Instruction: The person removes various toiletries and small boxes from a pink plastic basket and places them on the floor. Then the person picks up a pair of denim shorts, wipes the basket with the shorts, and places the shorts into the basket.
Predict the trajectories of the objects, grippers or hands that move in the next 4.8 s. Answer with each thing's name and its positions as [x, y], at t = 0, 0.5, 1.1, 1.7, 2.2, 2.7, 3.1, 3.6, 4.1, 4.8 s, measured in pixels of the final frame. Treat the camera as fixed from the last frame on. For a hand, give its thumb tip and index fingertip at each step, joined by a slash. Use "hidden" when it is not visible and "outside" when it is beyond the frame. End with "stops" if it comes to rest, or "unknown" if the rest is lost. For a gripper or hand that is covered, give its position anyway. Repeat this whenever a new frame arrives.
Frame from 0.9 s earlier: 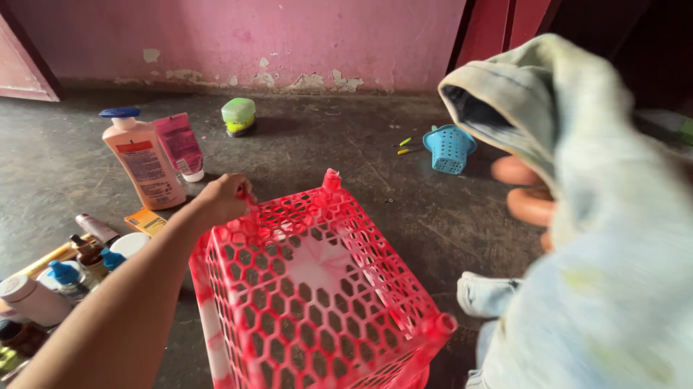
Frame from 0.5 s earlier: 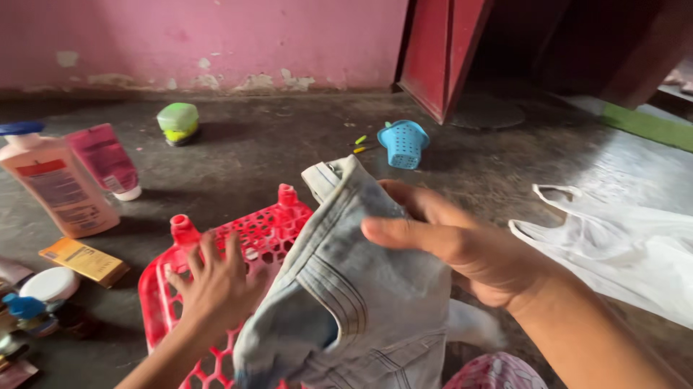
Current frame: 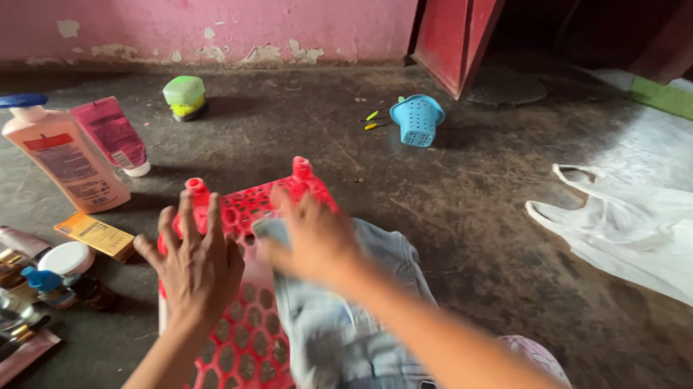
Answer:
pink plastic basket: [249, 281] [249, 293] [244, 263] [286, 272] [344, 245] [338, 273] [338, 287] [314, 280] [241, 272] [237, 253]
light blue denim shorts: [346, 313] [358, 317] [340, 287] [389, 265] [542, 250] [687, 206] [605, 236] [607, 258] [419, 295] [403, 276]
left hand: [238, 245]/[215, 202] [219, 246]/[203, 212] [208, 245]/[198, 214] [247, 245]/[239, 199] [437, 291]/[457, 260] [484, 343]/[440, 317] [457, 371]/[441, 317] [351, 333]/[332, 305] [326, 312]/[296, 298] [351, 312]/[311, 294]
right hand: [258, 248]/[276, 187] [285, 233]/[260, 231] [252, 205]/[236, 209] [400, 156]/[384, 132] [634, 127]/[606, 138] outside outside outside [347, 200]/[379, 204] [359, 204]/[386, 203]

